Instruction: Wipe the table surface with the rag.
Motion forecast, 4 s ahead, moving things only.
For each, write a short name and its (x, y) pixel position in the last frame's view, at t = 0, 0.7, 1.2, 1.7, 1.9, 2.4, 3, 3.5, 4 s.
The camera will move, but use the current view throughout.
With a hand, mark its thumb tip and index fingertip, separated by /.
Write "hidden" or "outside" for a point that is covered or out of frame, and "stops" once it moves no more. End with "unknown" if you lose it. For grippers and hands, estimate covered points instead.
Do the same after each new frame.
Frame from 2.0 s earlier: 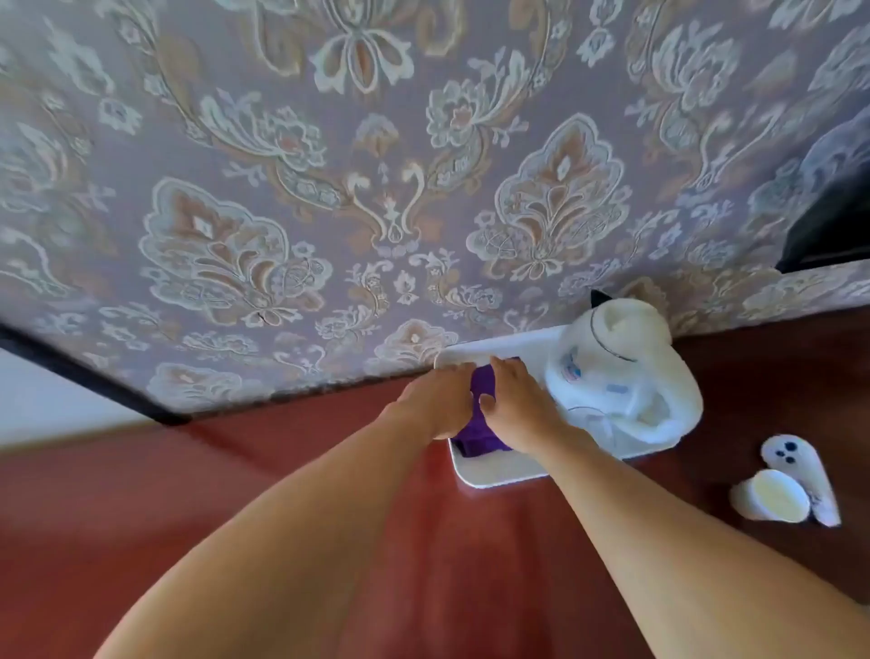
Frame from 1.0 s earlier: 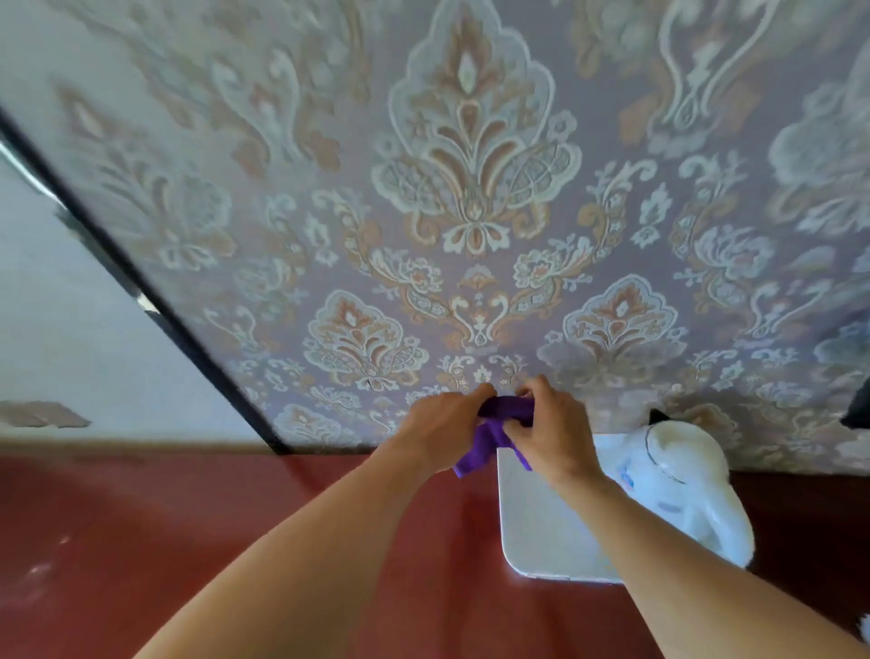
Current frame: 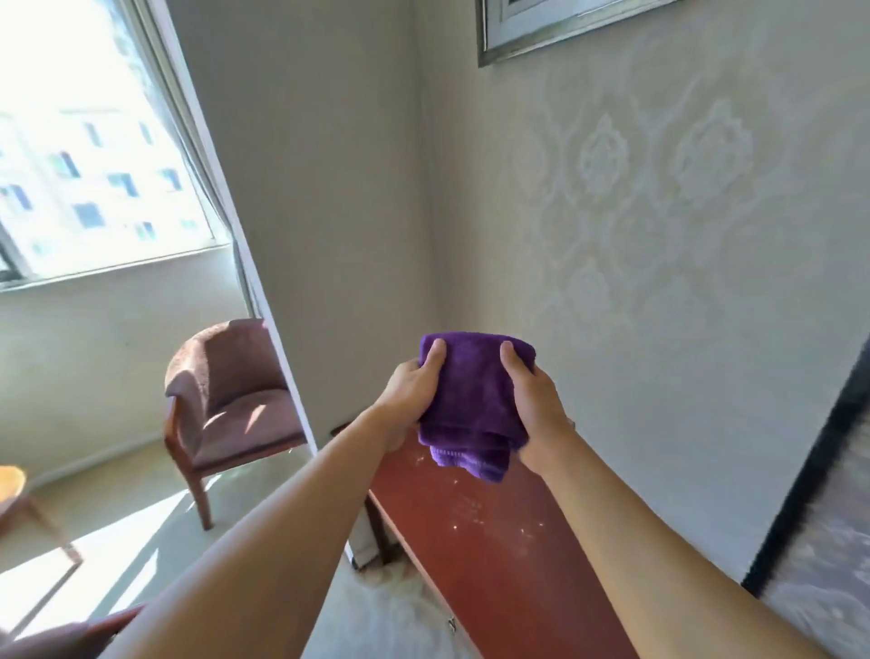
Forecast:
purple rag: (473, 398) (428, 398) (447, 454) (452, 430) (437, 425) (413, 416) (375, 472) (455, 410) (443, 431)
left hand: (443, 338)/(454, 373) (426, 362)/(413, 379) (436, 431)/(434, 438) (376, 424)/(382, 411) (376, 425)/(382, 413) (376, 424)/(382, 413) (367, 426)/(378, 415) (408, 427)/(418, 413) (408, 426)/(418, 412)
right hand: (498, 345)/(482, 359) (439, 381)/(420, 381) (458, 439)/(443, 439) (433, 424)/(451, 419) (414, 423)/(433, 415) (390, 420)/(402, 408) (345, 474)/(366, 457) (434, 409)/(452, 402) (421, 430)/(440, 423)

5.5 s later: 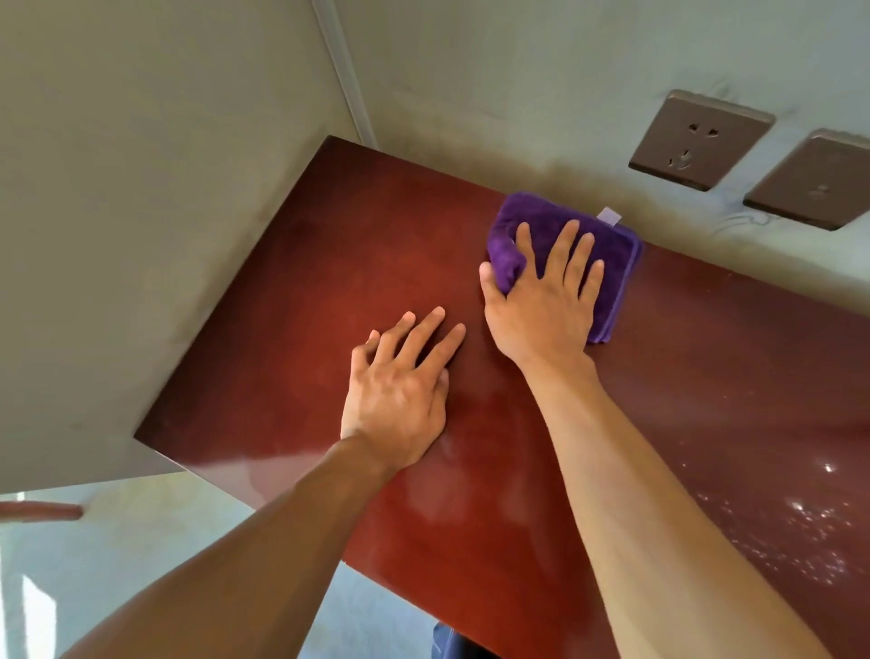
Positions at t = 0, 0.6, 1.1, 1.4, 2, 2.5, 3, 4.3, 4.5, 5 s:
purple rag: (564, 264) (726, 385) (591, 625) (586, 590) (565, 305) (854, 378) outside (848, 391) outside outside
left hand: (436, 371)/(452, 326) (533, 394)/(554, 342) (532, 400)/(553, 349) (514, 395)/(531, 353) (438, 390)/(449, 354) (641, 407)/(657, 356) (673, 400)/(687, 356) (722, 430)/(724, 374) (829, 471)/(831, 410) (854, 476)/outside
right hand: (489, 267)/(530, 228) (654, 392)/(696, 347) outside/(563, 585) (494, 591)/(551, 532) (494, 318)/(525, 275) (792, 370)/(816, 334) (799, 446)/(809, 387) (766, 400)/(784, 342) (861, 413)/outside outside

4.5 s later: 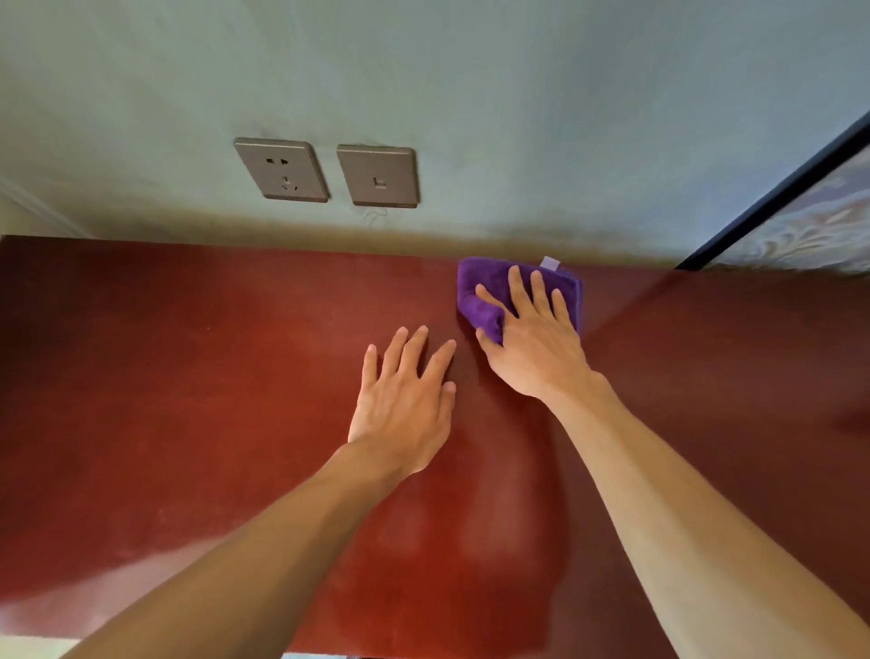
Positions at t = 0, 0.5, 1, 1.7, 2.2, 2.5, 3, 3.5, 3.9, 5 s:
purple rag: (519, 304) (600, 379) (532, 584) (605, 347) (671, 373) (719, 520) (664, 604) (596, 486) (646, 456) (784, 588)
left hand: (447, 381)/(447, 336) (481, 377)/(497, 343) (482, 378)/(495, 344) (524, 392)/(529, 352) (572, 458)/(585, 398) (583, 445)/(585, 397) (512, 545)/(517, 493) (593, 498)/(581, 442) (688, 481)/(664, 422) (831, 647)/(830, 582)
right hand: (480, 329)/(484, 282) (557, 412)/(549, 355) (461, 640)/(477, 546) (550, 360)/(561, 315) (624, 394)/(617, 349) (654, 545)/(653, 483) (579, 632)/(598, 556) (597, 519)/(596, 447) (736, 453)/(714, 412) (820, 406)/(814, 382)

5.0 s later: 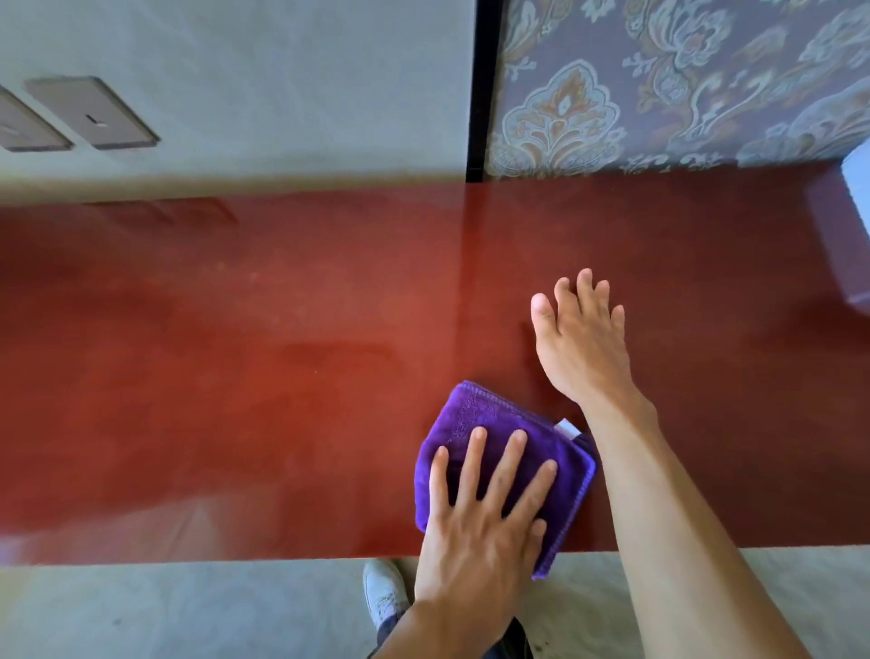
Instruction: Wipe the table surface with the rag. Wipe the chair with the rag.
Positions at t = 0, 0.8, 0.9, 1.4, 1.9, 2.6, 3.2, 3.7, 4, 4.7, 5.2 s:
purple rag: (502, 476) (152, 435) (98, 460) outside outside hidden hidden outside outside outside outside
left hand: (532, 523)/(541, 465) (200, 484)/(168, 416) (152, 509)/(116, 443) outside outside unknown
right hand: (542, 300)/(566, 281) (132, 503)/(165, 427) (61, 541)/(110, 454) outside outside unknown

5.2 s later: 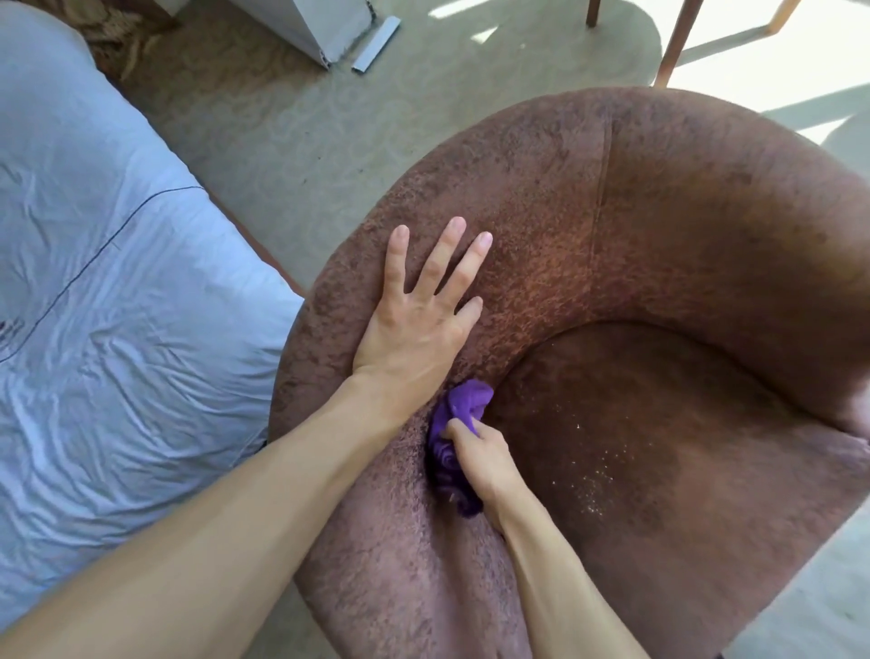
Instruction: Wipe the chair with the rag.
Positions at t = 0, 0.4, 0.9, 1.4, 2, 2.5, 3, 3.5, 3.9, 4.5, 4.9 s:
purple rag: (458, 438) (459, 419) (486, 351) (498, 324) (530, 289) (446, 391) (502, 487) (484, 489) (493, 454) (550, 366) (497, 433)
left hand: (460, 322)/(472, 297) (460, 314)/(470, 295) (427, 279)/(468, 244) (420, 275)/(463, 247) (420, 271)/(462, 236) (434, 283)/(468, 237) (463, 425)/(458, 400) (464, 415)/(466, 370) (469, 415)/(468, 368) (494, 414)/(495, 371) (486, 422)/(491, 382)
right hand: (457, 433)/(459, 444) (462, 405)/(459, 414) (483, 327)/(468, 335) (495, 314)/(478, 323) (506, 286)/(493, 279) (431, 410)/(424, 418) (490, 507)/(488, 521) (480, 473)/(481, 498) (483, 465)/(477, 476) (536, 394)/(541, 374) (487, 461)/(491, 452)

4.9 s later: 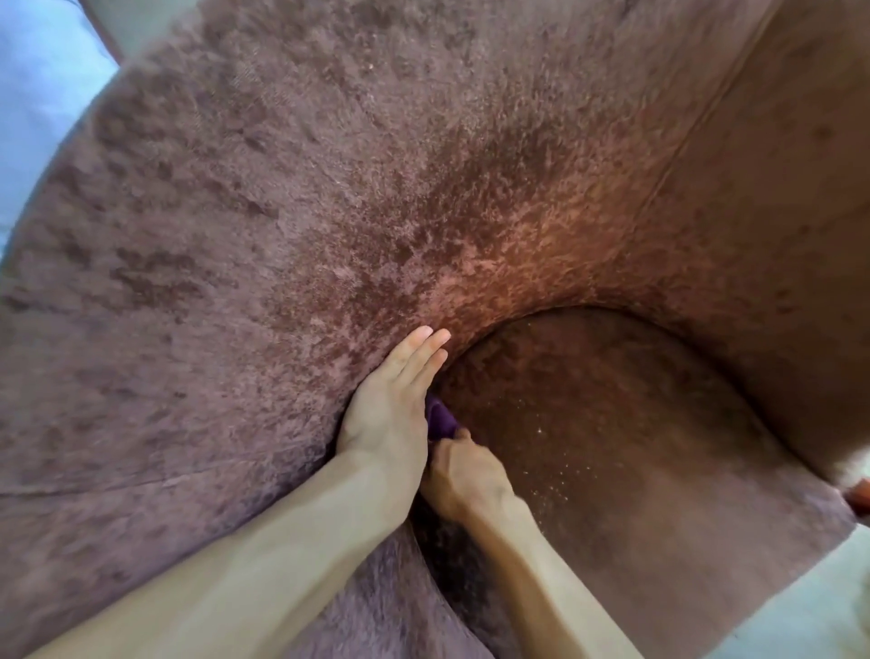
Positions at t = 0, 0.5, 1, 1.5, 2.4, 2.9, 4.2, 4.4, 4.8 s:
purple rag: (440, 424) (507, 349) (467, 391) (497, 365) (527, 423) (455, 440) (548, 443) (588, 415) (581, 493)
left hand: (434, 414)/(450, 360) (440, 418)/(453, 366) (440, 413)/(455, 356) (437, 415)/(453, 356) (403, 515)/(409, 453) (404, 522)/(415, 457) (423, 490)/(421, 441) stops
right hand: (422, 460)/(428, 446) (476, 360)/(499, 348) (472, 397)/(459, 397) (476, 367)/(491, 365) (518, 439)/(521, 403) (445, 448)/(447, 416) (526, 497)/(545, 433) (563, 458)/(582, 408) (573, 509)/(584, 459)

